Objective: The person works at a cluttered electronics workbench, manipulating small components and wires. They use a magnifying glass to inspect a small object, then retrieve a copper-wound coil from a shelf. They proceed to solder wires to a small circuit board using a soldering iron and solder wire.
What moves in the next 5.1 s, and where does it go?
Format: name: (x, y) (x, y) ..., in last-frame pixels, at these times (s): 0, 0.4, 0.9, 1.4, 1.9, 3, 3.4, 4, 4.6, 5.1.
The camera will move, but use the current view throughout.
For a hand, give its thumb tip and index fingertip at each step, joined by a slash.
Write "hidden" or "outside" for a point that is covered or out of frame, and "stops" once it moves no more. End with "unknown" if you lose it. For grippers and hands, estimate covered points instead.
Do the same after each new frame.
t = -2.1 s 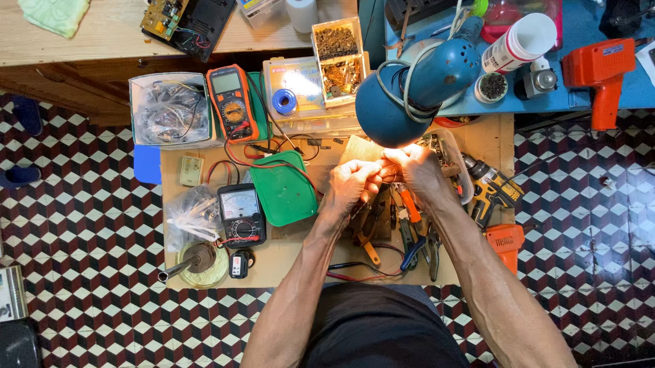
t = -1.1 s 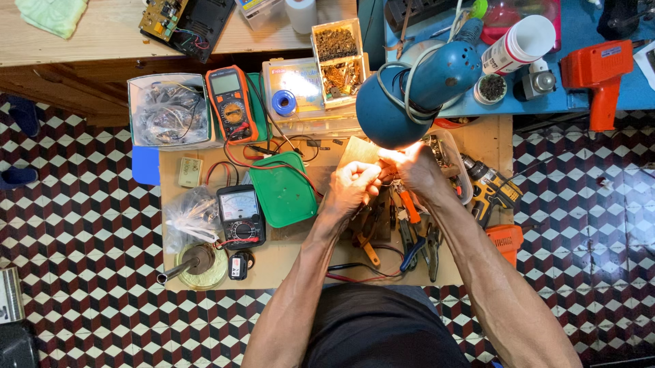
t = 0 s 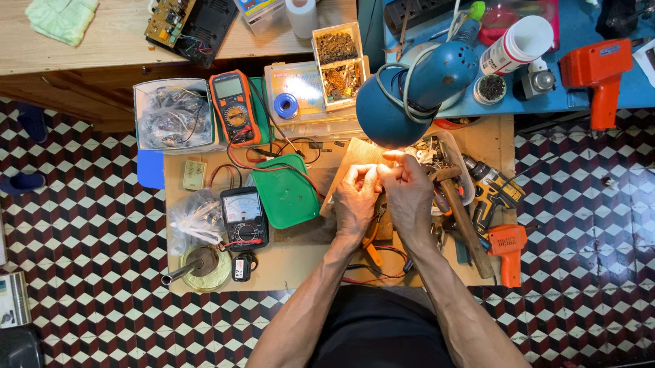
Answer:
left hand: (375, 171)/(376, 173) (375, 172)/(375, 172) (374, 172)/(374, 173) (373, 172)/(372, 173) (374, 172)/(373, 174) (377, 171)/(376, 175) (373, 163)/(377, 168) (374, 161)/(378, 169) (374, 163)/(378, 170) (366, 159)/(377, 164)
right hand: (382, 171)/(381, 159) (385, 168)/(394, 159) (391, 167)/(387, 173) (378, 170)/(375, 165) (378, 167)/(375, 165) (423, 145)/(416, 146) (394, 154)/(384, 157) (386, 148)/(383, 152) (380, 154)/(378, 155) (385, 152)/(383, 152)

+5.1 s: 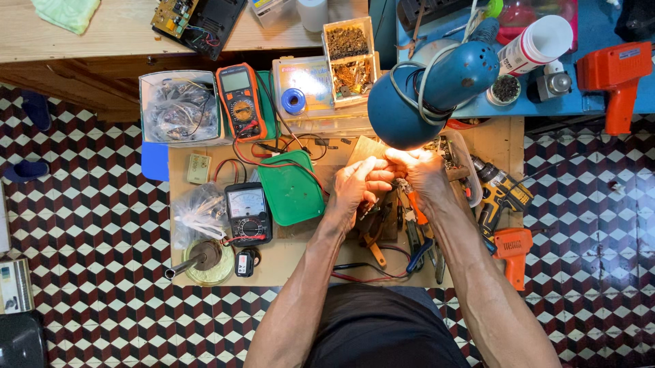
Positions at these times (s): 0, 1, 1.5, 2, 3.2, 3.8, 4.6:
magnifying glass on helping-hands stand: (637, 18) (637, 18) (637, 18) (637, 18) outside outside (466, 286)
small thin piece of wire: (383, 159) (389, 164) (388, 162) (388, 157) (354, 180) (384, 166) (381, 169)
left hand: (372, 159)/(383, 165) (381, 164)/(385, 171) (379, 165)/(383, 170) (376, 159)/(384, 163) (347, 184)/(350, 185) (377, 168)/(383, 170) (374, 168)/(378, 168)
right hand: (392, 153)/(390, 153) (392, 153)/(389, 152) (397, 151)/(392, 149) (397, 146)/(393, 143) outside outside (448, 239)/(441, 224)

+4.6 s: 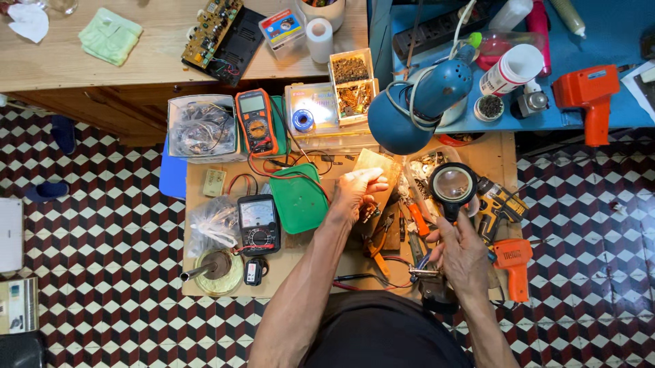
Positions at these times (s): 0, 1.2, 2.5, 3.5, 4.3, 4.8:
magnifying glass on helping-hands stand: (448, 220) (437, 210) (437, 206) (401, 188) stops
right hand: (441, 220)/(435, 210) (433, 214)/(426, 209) (430, 211)/(424, 208) (395, 197)/(396, 192) (394, 198)/(394, 196) (393, 199)/(395, 201)

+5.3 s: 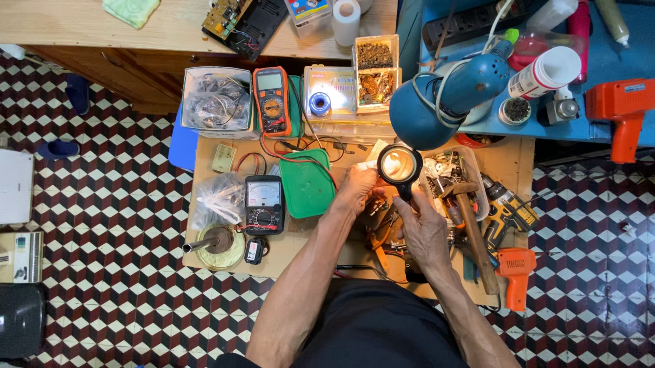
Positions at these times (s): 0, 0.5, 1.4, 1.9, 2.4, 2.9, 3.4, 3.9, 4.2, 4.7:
magnifying glass on helping-hands stand: (404, 190) (404, 191) (403, 189) (502, 206) outside outside outside stops
small thin piece of wire: (395, 165) (396, 164) (396, 162) (379, 165) (373, 168) (361, 174) (349, 165) (353, 158) (374, 156) (506, 179)
left hand: (382, 167)/(390, 163) (383, 164)/(391, 162) (382, 164)/(391, 163) (375, 165)/(377, 166) (369, 170)/(370, 171) (356, 175)/(356, 177) (345, 166)/(346, 166) (345, 164)/(346, 161) (373, 165)/(367, 157) (504, 188)/(496, 177)
right hand: (395, 203)/(397, 200) (394, 202)/(395, 198) (393, 201)/(393, 197) (505, 197)/(487, 202) outside outside (500, 215)/(491, 212) (469, 257)/(462, 253) (467, 258)/(459, 250) (512, 295)/(499, 285)

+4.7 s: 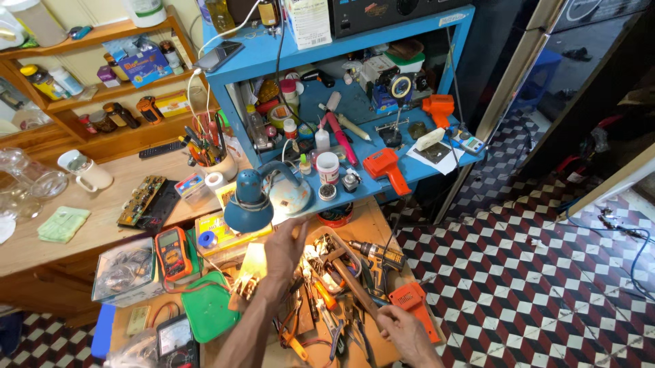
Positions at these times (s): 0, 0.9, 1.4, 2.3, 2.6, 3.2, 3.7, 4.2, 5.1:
copper-wound coil on white spool: hidden hidden hidden hidden hidden hidden hidden (366, 102) (447, 103)
small thin piece of wire: (306, 219) (410, 262) (422, 242) (476, 153) (412, 133) hidden hidden hidden hidden
left hand: (305, 223)/(302, 220) (403, 264)/(408, 269) (412, 243)/(412, 245) (471, 154)/(472, 156) (414, 133)/(409, 135) (412, 139)/(383, 142) (413, 137)/(382, 141) (413, 136)/(377, 148) (439, 118)/(416, 126)
right hand: (380, 314)/(377, 313) (418, 267)/(410, 267) (432, 242)/(428, 250) (487, 151)/(479, 150) (460, 74)/(454, 77) (379, 97)/(378, 97) (373, 106)/(371, 105) (370, 88)/(370, 92) (451, 87)/(443, 101)

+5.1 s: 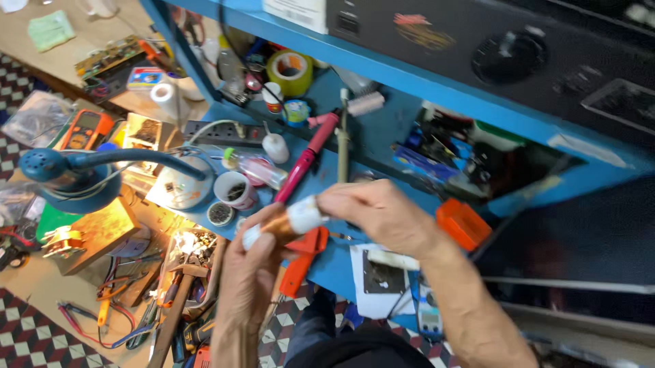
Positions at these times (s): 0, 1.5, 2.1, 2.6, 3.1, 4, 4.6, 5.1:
copper-wound coil on white spool: (285, 224) (371, 130) (412, 145) (412, 145) (412, 145) (412, 145) (405, 143) (400, 141)
left hand: (271, 231)/(277, 205) (374, 131)/(373, 136) (386, 152)/(378, 136) (369, 161)/(364, 151) (364, 168)/(358, 158) (372, 170)/(373, 162) (420, 182)/(418, 155) (393, 152)/(396, 139)
right hand: (328, 203)/(316, 209) (422, 146)/(421, 159) (447, 150)/(442, 163) (444, 155)/(444, 163) (460, 155)/(457, 162) (459, 162)/(455, 167) (451, 259)/(445, 258) (461, 273)/(453, 270)

